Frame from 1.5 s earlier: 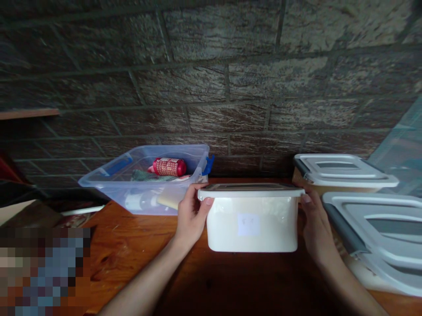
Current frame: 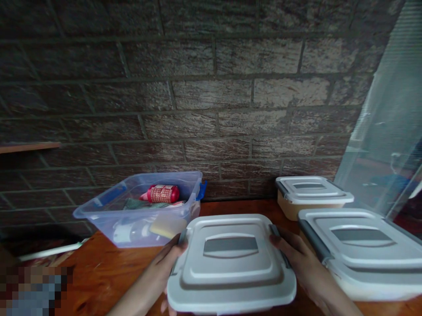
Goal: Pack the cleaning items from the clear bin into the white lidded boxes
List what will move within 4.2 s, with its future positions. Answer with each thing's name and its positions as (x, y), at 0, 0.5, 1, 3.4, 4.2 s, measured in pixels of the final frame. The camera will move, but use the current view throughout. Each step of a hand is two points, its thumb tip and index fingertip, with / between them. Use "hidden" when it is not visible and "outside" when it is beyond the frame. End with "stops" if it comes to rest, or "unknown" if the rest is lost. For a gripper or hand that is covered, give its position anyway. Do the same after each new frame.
white plastic box with grey latches: (231, 281) (232, 277) (238, 288) (232, 272) (232, 272)
white box lid with grey handle: (231, 252) (230, 249) (237, 249) (235, 243) (317, 174)
left hand: (189, 239)/(193, 241) (185, 245)/(194, 249) (185, 247)/(187, 233) (195, 238)/(186, 250) (275, 185)/(262, 187)
right hand: (275, 233)/(270, 227) (283, 238)/(268, 238) (282, 243)/(271, 241) (276, 234)/(277, 238) (404, 180)/(397, 172)

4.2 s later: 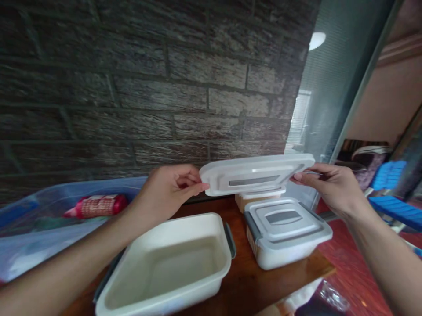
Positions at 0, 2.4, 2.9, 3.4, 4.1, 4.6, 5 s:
white box lid with grey handle: (256, 175) hidden (280, 215) stops
green cleaning cloth: (56, 224) (56, 224) (57, 224) (58, 225) (74, 181) (149, 184) (186, 221)
right hand: (296, 177)/(296, 171) (104, 210)/(112, 207) (107, 215)/(112, 209) (118, 209)/(124, 205) (126, 200)/(133, 196) (128, 170)/(142, 177) (171, 196)/(178, 205)

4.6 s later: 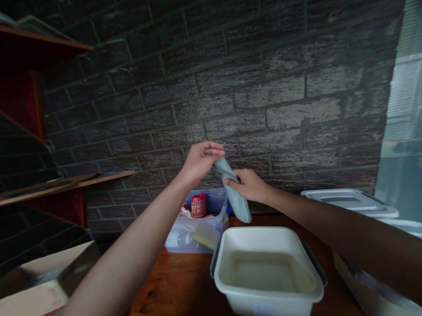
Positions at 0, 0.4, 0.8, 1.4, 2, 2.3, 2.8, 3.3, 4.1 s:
green cleaning cloth: (235, 191) (266, 223) (258, 222) (242, 232) (242, 238) (256, 227) (250, 214) (268, 203) (237, 198)
left hand: (221, 155)/(223, 149) (255, 192)/(245, 172) (252, 203)/(241, 176) (244, 195)/(246, 192) (244, 200)/(247, 195) (238, 195)/(241, 196) (257, 218)/(257, 198) (244, 205)/(250, 205) (205, 176)/(209, 181)
right hand: (225, 181)/(230, 186) (255, 202)/(259, 210) (257, 201)/(256, 211) (248, 197)/(247, 202) (251, 207)/(252, 214) (270, 183)/(276, 182) (261, 199)/(256, 192) (274, 175)/(272, 176) (282, 167)/(278, 173)

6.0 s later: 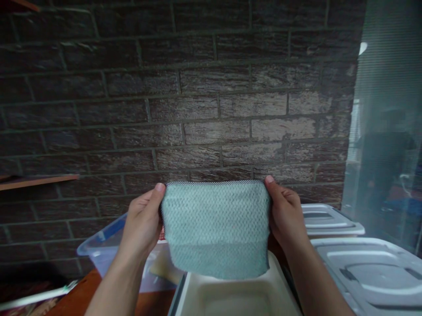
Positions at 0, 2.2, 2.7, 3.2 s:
green cleaning cloth: (217, 227) (216, 230) (212, 235) (227, 226)
left hand: (167, 188)/(172, 195) (178, 192)/(176, 204) (176, 191)/(177, 195) (187, 193)/(186, 201)

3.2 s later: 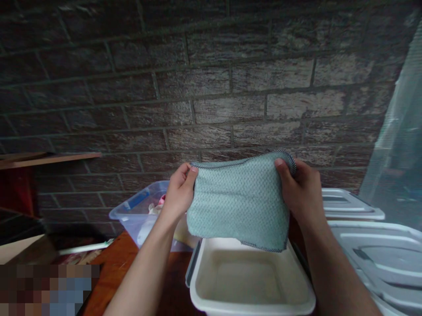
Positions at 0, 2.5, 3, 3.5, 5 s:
green cleaning cloth: (240, 201) (246, 195) (221, 211) (235, 201) (235, 212)
right hand: (279, 162)/(281, 176) (276, 164)/(279, 149) (252, 184)/(246, 170) (263, 177)/(265, 151) (264, 172)/(271, 178)

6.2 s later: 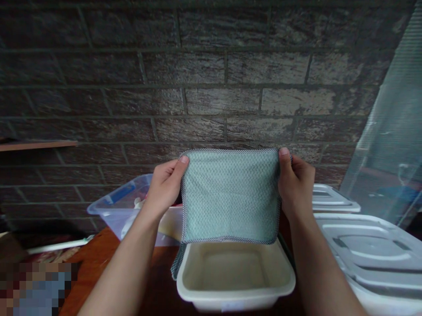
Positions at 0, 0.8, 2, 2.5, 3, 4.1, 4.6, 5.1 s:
green cleaning cloth: (230, 196) (231, 196) (232, 196) (237, 201) (223, 208) (228, 197) (235, 217) (250, 215)
left hand: (187, 161)/(187, 177) (188, 160)/(194, 171) (196, 166)/(198, 175) (202, 186)/(198, 189) (191, 168)/(192, 171) (191, 166)/(196, 167) (200, 212)/(208, 191) (184, 197)/(193, 210)
right hand: (283, 152)/(286, 174) (284, 151)/(286, 173) (277, 154)/(286, 179) (285, 154)/(281, 176) (259, 172)/(261, 168) (267, 168)/(268, 173) (299, 199)/(289, 190) (315, 201)/(305, 209)

